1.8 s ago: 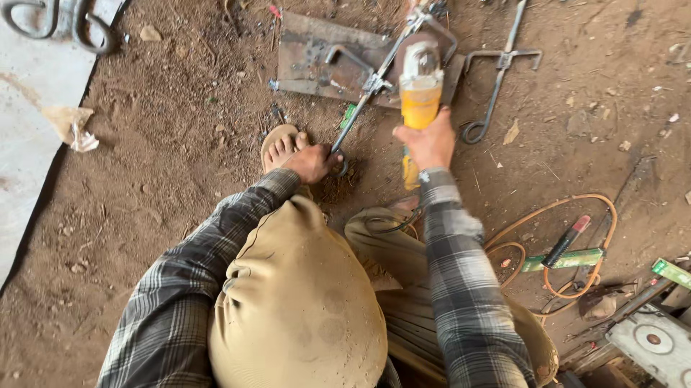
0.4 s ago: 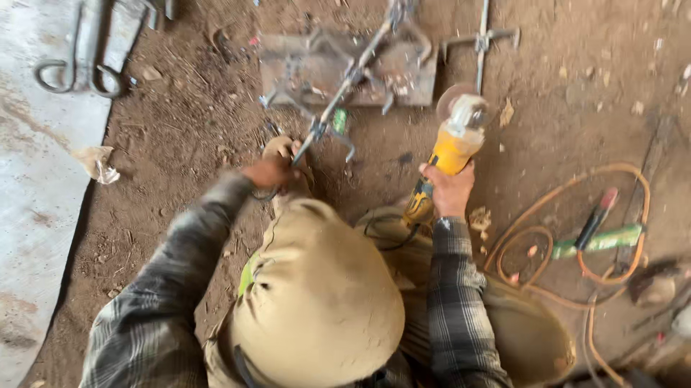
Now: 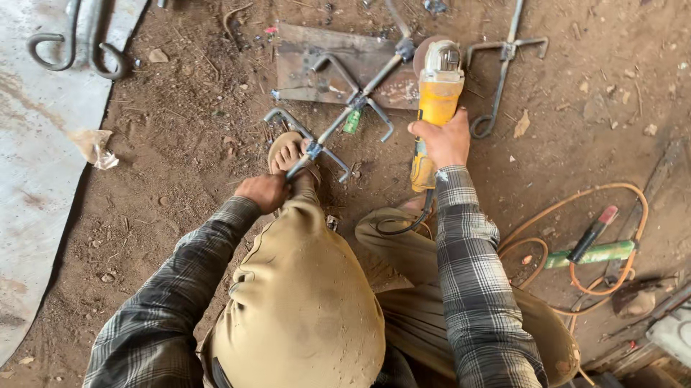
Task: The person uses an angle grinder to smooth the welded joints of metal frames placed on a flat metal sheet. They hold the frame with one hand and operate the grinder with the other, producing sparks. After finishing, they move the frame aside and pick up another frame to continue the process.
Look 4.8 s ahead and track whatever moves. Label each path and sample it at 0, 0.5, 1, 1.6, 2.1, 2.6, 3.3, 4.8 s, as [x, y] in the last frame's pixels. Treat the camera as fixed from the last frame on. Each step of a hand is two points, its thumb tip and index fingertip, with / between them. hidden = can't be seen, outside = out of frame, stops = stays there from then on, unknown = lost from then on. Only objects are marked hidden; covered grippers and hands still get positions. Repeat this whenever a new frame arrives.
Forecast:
yellow angle grinder: [436, 106] [433, 95] [434, 85] [434, 93] [430, 101] [441, 80] [432, 94] [413, 130]
welded metal hook frame with loop end: [345, 113] [349, 113] [349, 115] [348, 114] [350, 112] [351, 114] [353, 112] [372, 100]
left hand: [288, 185]/[279, 186] [289, 187]/[283, 183] [290, 185]/[283, 183] [291, 186]/[283, 181] [291, 185]/[286, 181] [292, 185]/[286, 183] [293, 185]/[286, 188] [310, 154]/[308, 134]
right hand: [414, 125]/[440, 113] [410, 116]/[440, 104] [414, 107]/[451, 87] [412, 116]/[445, 101] [406, 118]/[434, 107] [420, 104]/[452, 89] [409, 116]/[439, 104] [396, 152]/[427, 134]

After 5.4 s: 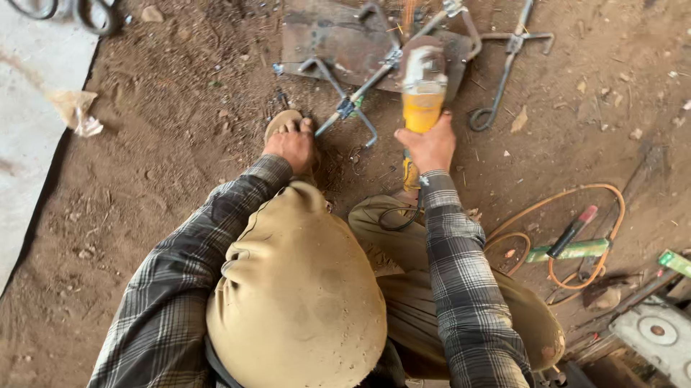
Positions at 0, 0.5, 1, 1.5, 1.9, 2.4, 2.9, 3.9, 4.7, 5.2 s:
yellow angle grinder: [421, 111] [416, 114] [433, 130] [408, 122] [408, 109] [404, 127] [403, 128] [405, 128] [416, 105] [417, 100]
welded metal hook frame with loop end: [373, 81] [373, 79] [389, 65] [394, 57] [390, 62] [394, 55] [393, 53] [395, 56] [394, 59] [393, 68]
left hand: [304, 134]/[302, 116] [307, 135]/[303, 117] [323, 126]/[317, 132] [327, 127]/[315, 123] [343, 144]/[328, 131] [348, 150]/[341, 140] [353, 147]/[344, 143] [358, 156]/[348, 144] [355, 153]/[343, 143] [357, 151]/[344, 137]
right hand: [399, 131]/[430, 117] [395, 131]/[425, 116] [407, 141]/[438, 131] [390, 144]/[422, 126] [387, 131]/[434, 111] [382, 145]/[412, 134] [384, 147]/[418, 132] [382, 148]/[416, 137] [401, 132]/[436, 110] [409, 129]/[445, 93]

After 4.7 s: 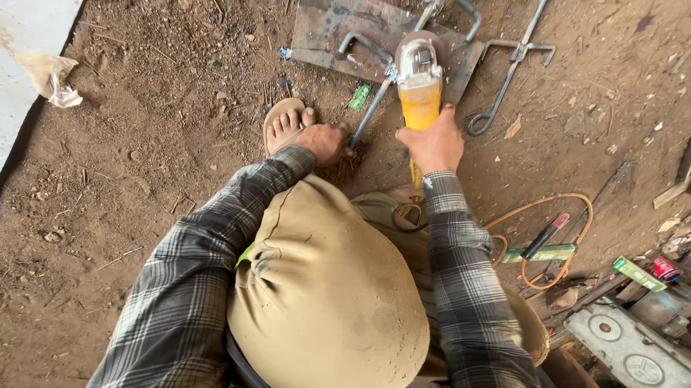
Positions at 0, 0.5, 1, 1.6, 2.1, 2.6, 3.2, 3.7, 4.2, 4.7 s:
yellow angle grinder: [420, 106] [422, 102] [414, 126] [413, 122] [408, 115] [460, 151] [446, 133] [444, 130] [432, 115] [462, 122]
welded metal hook frame with loop end: [399, 56] [395, 66] [407, 50] [408, 49] [420, 42] [520, 68] [601, 162] [606, 149] [636, 71] [569, 13]
left hand: [352, 149]/[341, 138] [354, 147]/[342, 132] [351, 151]/[341, 137] [344, 163]/[336, 143] [348, 164]/[340, 135] [386, 35]/[373, 33] [517, 69]/[494, 64] [527, 69]/[502, 58] [543, 15]/[534, 3] outside
right hand: [402, 132]/[439, 113] [411, 130]/[450, 97] [395, 147]/[428, 128] [396, 140]/[425, 124] [396, 141]/[427, 118] [433, 159]/[460, 145] [413, 146]/[421, 132] [410, 146]/[433, 128] [398, 138]/[422, 113] [428, 136]/[451, 110]

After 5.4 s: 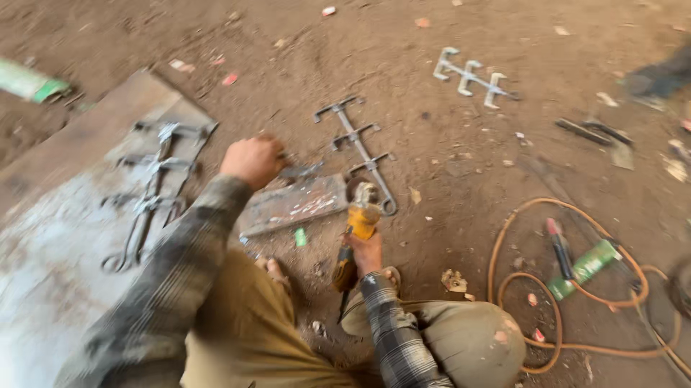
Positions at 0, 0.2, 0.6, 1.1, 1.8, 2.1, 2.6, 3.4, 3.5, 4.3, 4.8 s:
yellow angle grinder: [360, 226] [361, 229] [363, 233] [423, 222] [497, 263] [521, 276] [502, 264] [465, 180] [453, 179] [339, 202] [331, 207]
welded metal hook frame with loop end: [297, 170] [235, 158] [70, 212] [106, 209] [106, 233] stops
welded metal hook frame with loop end: [360, 148] [360, 148] [360, 148] [360, 148] [360, 148] [370, 144] [358, 136] [287, 228] [286, 229] [290, 247] [287, 244]
left hand: [288, 162]/[277, 154] [221, 124]/[209, 128] [18, 267]/[19, 269] [138, 284]/[113, 287] [375, 223]/[369, 220] [402, 199]/[388, 202] [375, 189]/[362, 188] [271, 293]/[270, 285] [270, 299]/[269, 294] [279, 337]/[280, 340] [283, 331]/[285, 331]
right hand: [347, 233]/[356, 223] [350, 239]/[360, 221] [353, 246]/[359, 232] [416, 231]/[422, 219] [501, 270]/[487, 263] [522, 284]/[503, 275] [507, 270]/[488, 258] [453, 180]/[472, 160] [441, 190]/[455, 170] [335, 219]/[350, 203] [326, 224]/[340, 206]

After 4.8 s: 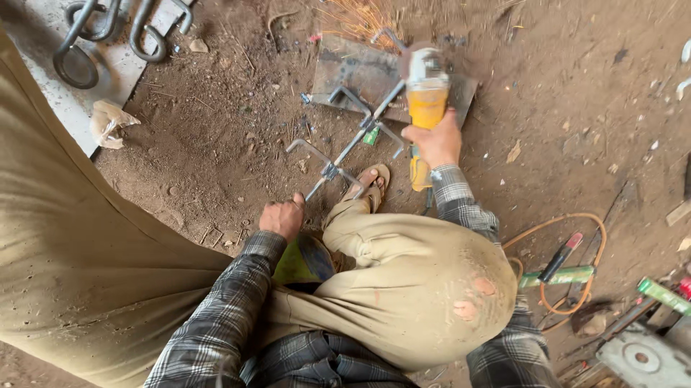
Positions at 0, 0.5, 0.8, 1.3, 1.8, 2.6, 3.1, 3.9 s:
yellow angle grinder: [426, 111] [435, 114] [430, 118] [429, 123] [423, 123] [416, 140] stops
welded metal hook frame with loop end: [355, 138] [353, 137] [355, 138] [357, 139] [359, 140] [371, 121] stops
left hand: [292, 206]/[293, 205] [292, 206]/[292, 206] [297, 209]/[294, 209] [308, 205]/[301, 212] [311, 209]/[304, 216] [333, 200]/[324, 193] stops
right hand: [408, 131]/[436, 114] [415, 132]/[447, 116] [412, 140]/[441, 126] [412, 143]/[444, 126] [406, 139]/[434, 125] [401, 161]/[426, 143] [399, 155]/[431, 134] [403, 158]/[431, 135]

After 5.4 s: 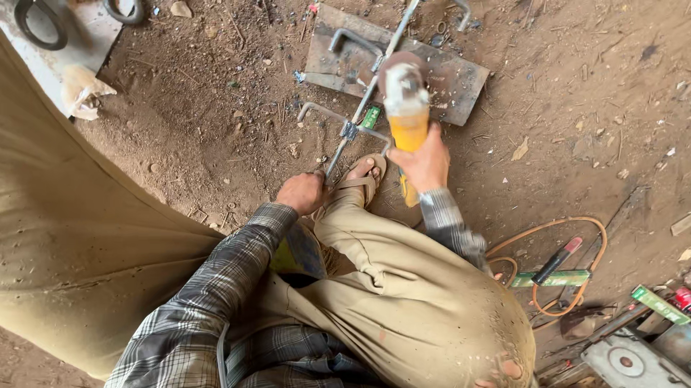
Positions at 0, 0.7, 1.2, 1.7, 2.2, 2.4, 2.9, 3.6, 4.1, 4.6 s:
yellow angle grinder: [408, 127] [420, 136] [409, 125] [414, 114] [406, 127] [412, 124] [406, 123] [413, 113] [407, 107] [427, 135]
welded metal hook frame with loop end: [369, 92] [392, 55] [390, 54] [388, 64] [390, 54] [389, 55] [383, 51] [387, 48] [384, 48] [383, 29]
left hand: [329, 186]/[319, 183] [335, 160]/[319, 144] [341, 160]/[323, 144] [344, 161]/[324, 147] [344, 161]/[324, 147] [344, 162]/[325, 148] [343, 160]/[321, 147] [348, 160]/[325, 149] [351, 159]/[327, 147] [349, 145]/[339, 133]
right hand: [390, 151]/[418, 130] [401, 157]/[426, 139] [397, 145]/[431, 120] [394, 138]/[425, 117] [389, 146]/[422, 122] [391, 147]/[421, 126] [385, 146]/[417, 126] [391, 137]/[425, 118] [386, 132]/[420, 111] [401, 152]/[420, 135]

